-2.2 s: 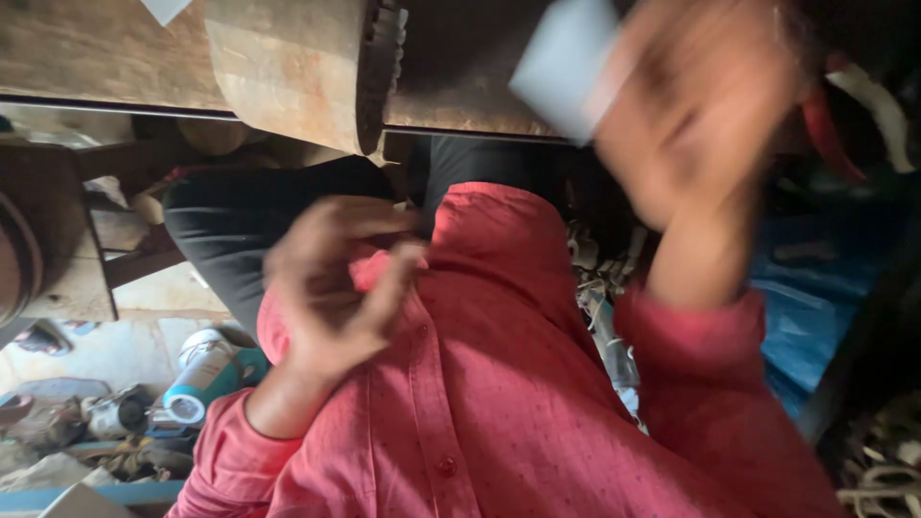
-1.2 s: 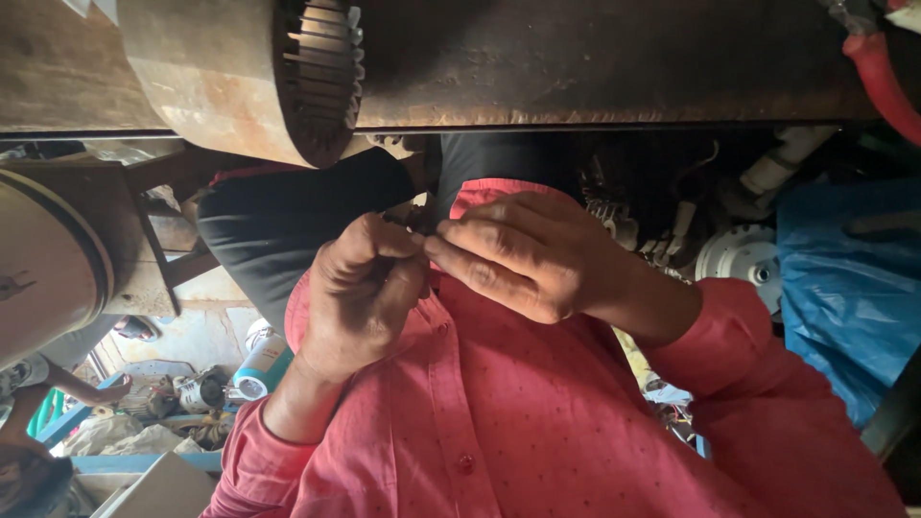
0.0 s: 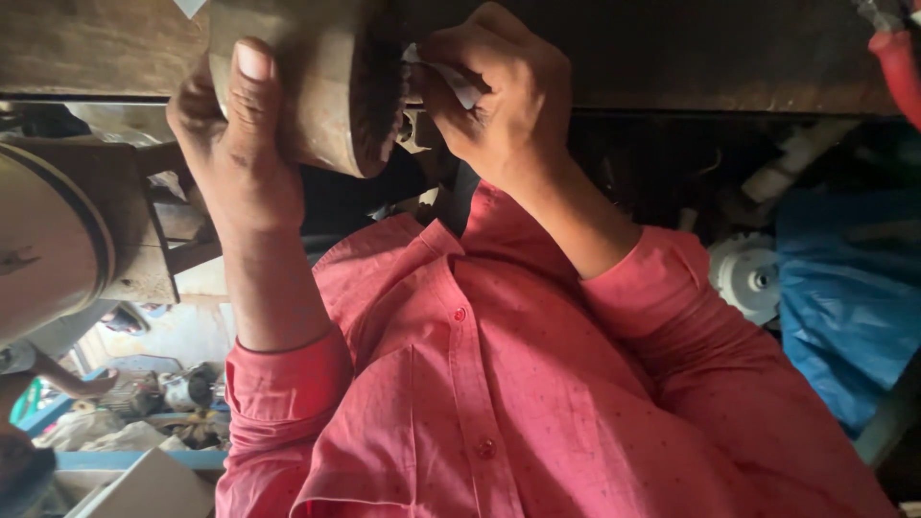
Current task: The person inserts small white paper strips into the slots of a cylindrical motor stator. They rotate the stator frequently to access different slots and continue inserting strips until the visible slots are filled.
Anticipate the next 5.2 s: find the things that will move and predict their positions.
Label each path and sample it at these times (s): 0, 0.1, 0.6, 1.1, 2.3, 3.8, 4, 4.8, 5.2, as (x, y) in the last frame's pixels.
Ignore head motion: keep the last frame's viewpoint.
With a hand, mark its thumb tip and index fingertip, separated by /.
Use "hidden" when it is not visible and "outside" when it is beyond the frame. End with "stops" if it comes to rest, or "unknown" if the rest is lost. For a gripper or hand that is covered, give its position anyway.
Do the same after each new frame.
cylindrical metal motor stator: (309, 79) (309, 81) (318, 68) (310, 69) (408, 53) (307, 62) stops
small white paper strip: (443, 75) (445, 77) (418, 60) (449, 84) hidden hidden hidden hidden hidden
small white paper strip: hidden hidden hidden hidden hidden hidden outside (434, 252) (442, 166)
left hand: (248, 69)/(268, 61) (251, 88)/(242, 43) (288, 150)/(244, 25) (295, 156)/(279, 23) (359, 170)/(257, 20) (189, 227)/(164, 147) (382, 245)/(354, 181) (431, 269)/(432, 267) (429, 260)/(424, 243)
right hand: (423, 70)/(430, 50) (423, 71)/(425, 54) (438, 78)/(424, 66) (444, 83)/(442, 61) (607, 29)/(545, 26) outside outside (462, 269)/(439, 254) (472, 251)/(449, 238)

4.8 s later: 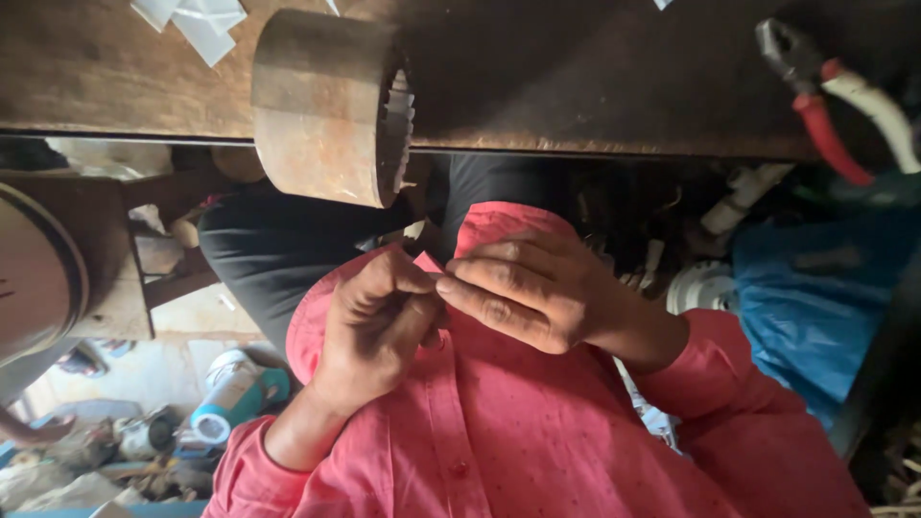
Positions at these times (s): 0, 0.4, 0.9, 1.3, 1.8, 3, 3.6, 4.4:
cylindrical metal motor stator: (332, 108) (332, 108) (332, 108) (327, 116) (313, 109) (316, 113) (389, 113) (474, 107)
small white paper strip: (436, 278) (443, 200) (452, 104) (419, 88) (408, 92) (431, 98) hidden hidden
left hand: (431, 294)/(433, 292) (430, 286)/(425, 270) (169, 207)/(192, 97) (273, 194)/(238, 103) (238, 192)/(237, 115) (293, 191)/(242, 169) (352, 194)/(354, 124) (377, 214)/(364, 131)
right hand: (463, 293)/(445, 278) (472, 276)/(454, 263) (434, 96)/(441, 85) (430, 97)/(433, 92) (428, 106)/(421, 96) (454, 103)/(458, 84) (482, 113)/(475, 87) (563, 90)/(535, 80)

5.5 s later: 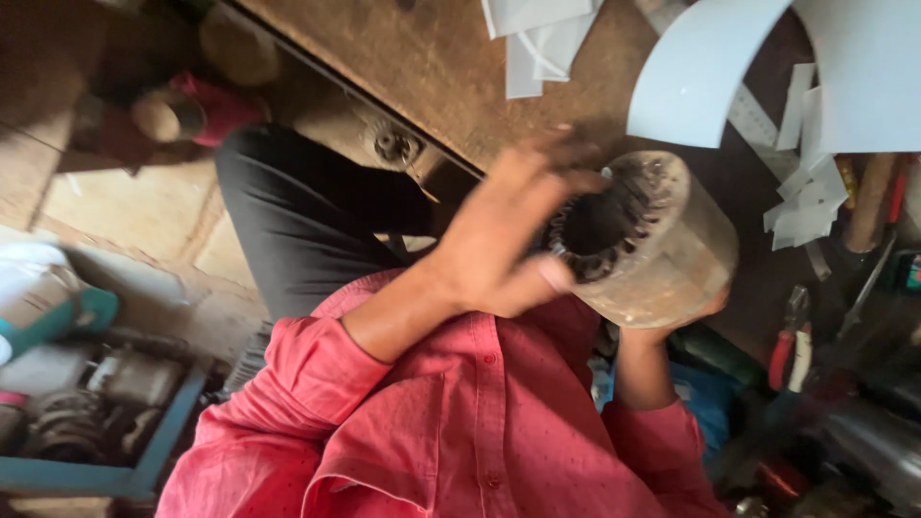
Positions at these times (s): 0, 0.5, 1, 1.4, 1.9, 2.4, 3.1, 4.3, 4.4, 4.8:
cylindrical metal motor stator: (643, 239) (612, 216) (649, 247) (649, 247) (649, 247) (649, 247) (649, 247) (687, 219) stops
small white paper strip: hidden hidden hidden (579, 361) (564, 367) (571, 354) (585, 362) (658, 210) stops
left hand: (572, 276)/(585, 179) (483, 21)/outside (492, 320)/(524, 305) (523, 356)/(531, 323) (507, 352)/(520, 339) (525, 353)/(530, 333) (545, 365)/(570, 371) (765, 255)/(752, 192) (765, 253)/(754, 191) (757, 251)/(755, 192)
right hand: (648, 284)/(708, 236) (669, 268)/(671, 223) (601, 424)/(607, 421) (622, 412)/(639, 412) (607, 406)/(629, 405) (603, 390)/(624, 383) (602, 394)/(613, 382) (651, 224)/(664, 214) stops

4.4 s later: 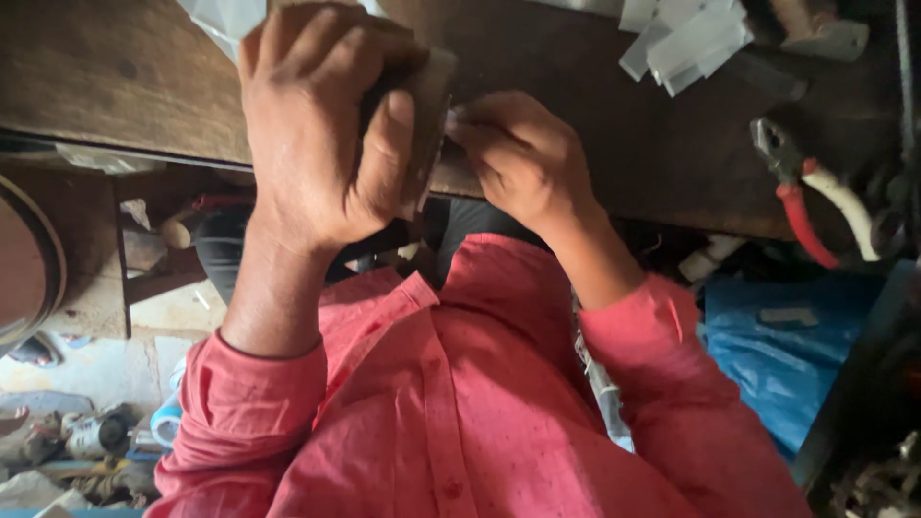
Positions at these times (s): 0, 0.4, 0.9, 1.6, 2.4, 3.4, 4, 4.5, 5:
cylindrical metal motor stator: (377, 118) (376, 117) (373, 122) (446, 123) (507, 62) (489, 77) (353, 152) stops
small white paper strip: (455, 117) (455, 117) (473, 125) hidden hidden hidden hidden hidden hidden
small white paper strip: hidden hidden hidden hidden hidden hidden hidden (483, 220) (504, 288)
left hand: (405, 113)/(405, 56) (406, 116)/(401, 57) (398, 116)/(400, 65) (303, 167)/(249, 69) (373, 128)/(321, 42) (348, 126)/(303, 46) (219, 231)/(254, 144) (431, 295)/(400, 267) (497, 302)/(490, 287)
right hand: (468, 132)/(449, 124) (468, 132)/(462, 125) (497, 129)/(505, 118) (461, 129)/(474, 91) (523, 67)/(532, 29) (496, 102)/(504, 55) unknown

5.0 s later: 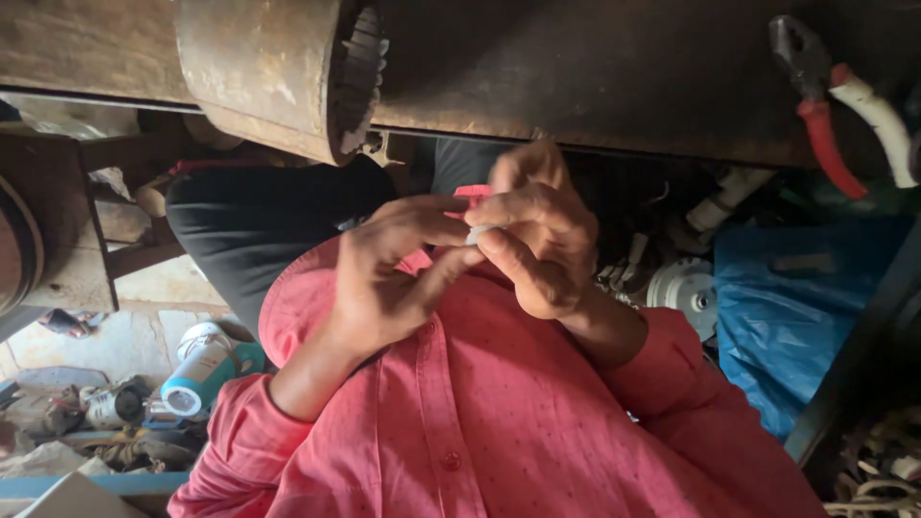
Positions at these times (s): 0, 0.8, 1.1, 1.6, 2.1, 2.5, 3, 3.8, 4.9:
cylindrical metal motor stator: (279, 69) (279, 69) (279, 69) (279, 69) (302, 45) (310, 53) (334, 50) (327, 58) (395, 8)
small white paper strip: (481, 233) hidden hidden (408, 254) (427, 57) (404, 45) (413, 41) (427, 36) hidden
left hand: (475, 249)/(466, 233) (424, 272)/(418, 257) (415, 271)/(412, 270) (394, 267)/(394, 238) (115, 107)/outside (238, 27)/outside (242, 16)/outside (229, 41)/(246, 9) (317, 75)/outside
right hand: (488, 233)/(481, 217) (463, 242)/(447, 255) (449, 259)/(431, 253) (436, 241)/(430, 231) (416, 52)/(415, 34) (415, 49)/(406, 40) (426, 56)/(412, 46) (457, 41)/(456, 25) outside

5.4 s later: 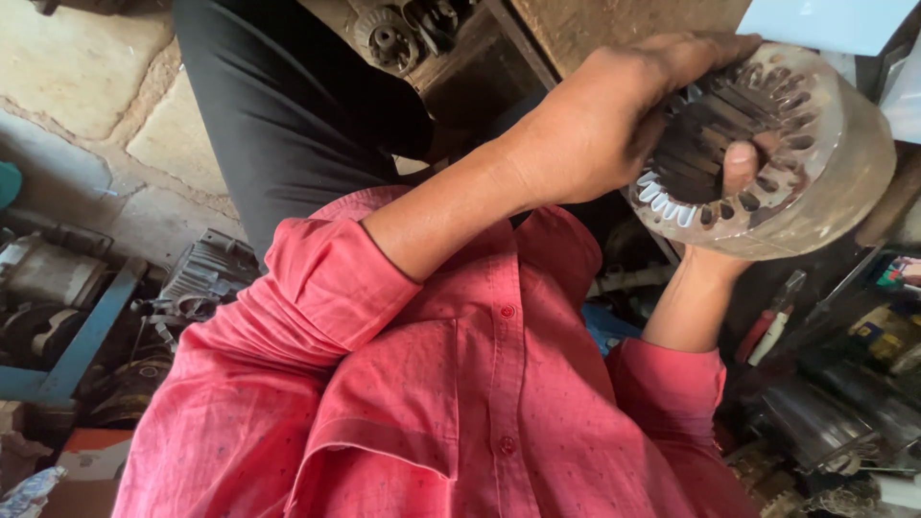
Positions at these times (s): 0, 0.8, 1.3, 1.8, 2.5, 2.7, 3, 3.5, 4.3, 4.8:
cylindrical metal motor stator: (760, 152) (735, 150) (822, 141) (822, 141) (822, 141) (822, 141) (822, 141) (869, 132) (789, 172) (789, 165)
small white paper strip: hidden hidden hidden hidden hidden hidden hidden (736, 219) (723, 150) (726, 162)
left hand: (655, 119)/(752, 37) (692, 51)/(698, 23) (793, 358)/(830, 244) (855, 297)/(851, 257) (655, 293)/(680, 291) (635, 282)/(654, 288) (685, 278)/(714, 285) (891, 202)/outside (806, 254)/(880, 134) (814, 238)/(899, 127)
right hand: (740, 153)/(795, 110) (683, 180)/(760, 166) (849, 214)/(877, 198) (870, 221)/(879, 216) (683, 298)/(713, 302) (674, 304)/(719, 308) (670, 284)/(715, 285) (731, 206)/(755, 201) (703, 163)/(729, 161) (712, 175)/(735, 172)

